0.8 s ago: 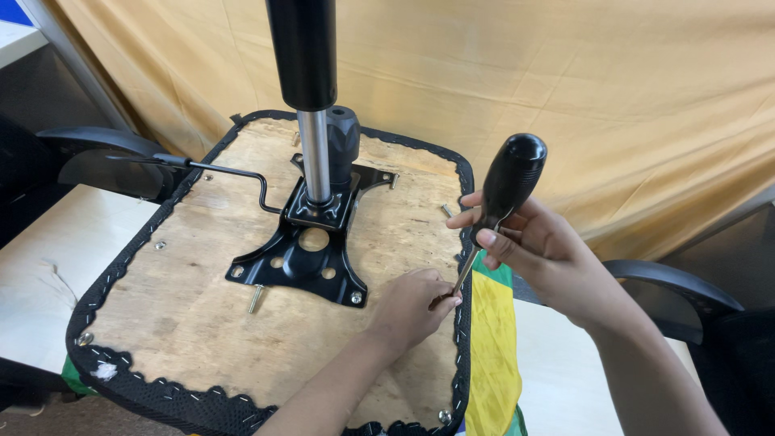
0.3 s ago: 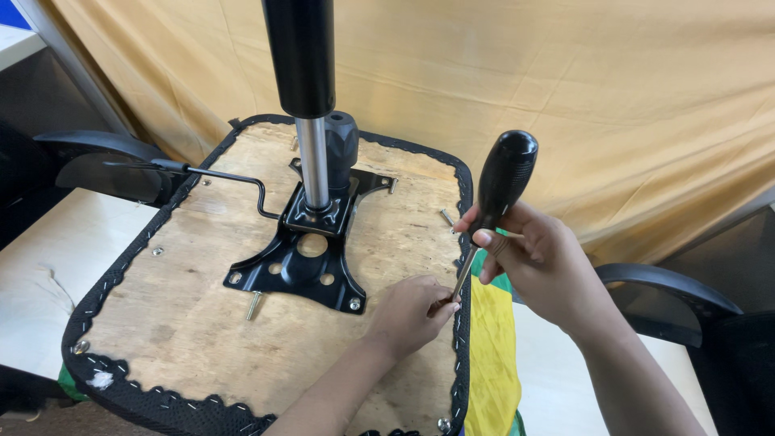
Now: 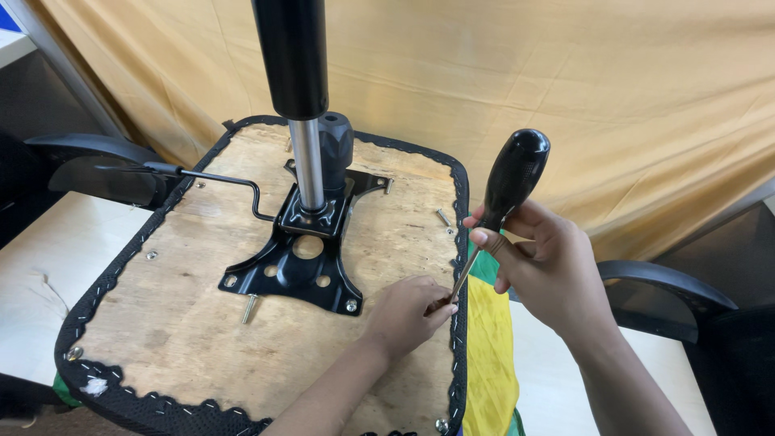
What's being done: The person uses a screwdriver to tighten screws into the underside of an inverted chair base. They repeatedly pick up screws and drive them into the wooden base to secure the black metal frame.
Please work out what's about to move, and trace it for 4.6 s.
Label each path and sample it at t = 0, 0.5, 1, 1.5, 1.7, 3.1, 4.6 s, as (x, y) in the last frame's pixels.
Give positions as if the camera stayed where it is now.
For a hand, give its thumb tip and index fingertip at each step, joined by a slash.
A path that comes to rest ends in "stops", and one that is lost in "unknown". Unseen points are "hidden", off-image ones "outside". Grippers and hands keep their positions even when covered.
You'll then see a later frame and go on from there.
black-handled screwdriver: (500, 202) (496, 197) (500, 198) (532, 203) (527, 203) (546, 202) (536, 204)
left hand: (454, 313)/(449, 306) (477, 298)/(466, 259) (500, 249)/(489, 229) (510, 247)/(508, 243) (505, 250)/(507, 217) (537, 248)/(527, 223) (534, 249)/(511, 259)
right hand: (473, 232)/(475, 220) (472, 228)/(478, 209) (477, 230)/(481, 213) (511, 231)/(502, 209) (504, 232)/(502, 216) (547, 204)/(565, 135) (542, 201)/(563, 133)

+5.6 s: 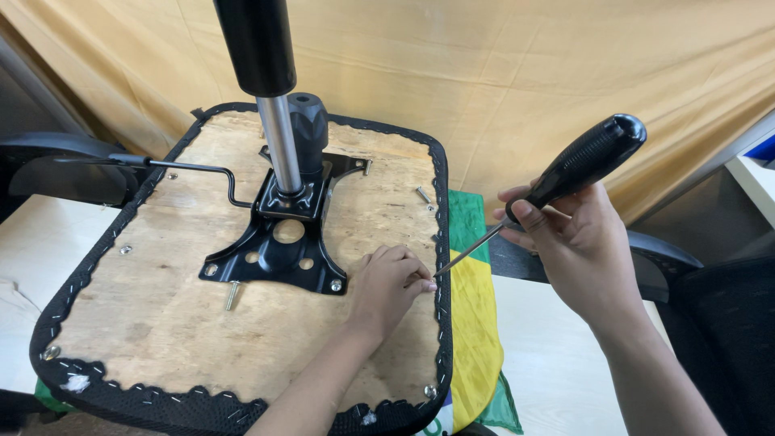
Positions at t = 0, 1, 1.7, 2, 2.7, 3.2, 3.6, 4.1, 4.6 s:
black-handled screwdriver: (557, 182) (544, 189) (532, 186) (529, 185) (527, 183) (516, 180) stops
right hand: (519, 206)/(537, 186) (510, 209)/(533, 187) (495, 205)/(524, 183) (493, 204)/(522, 182) (491, 202)/(522, 182) (481, 205)/(510, 173) (477, 204)/(509, 173) (480, 204)/(514, 175) (480, 203)/(516, 174)

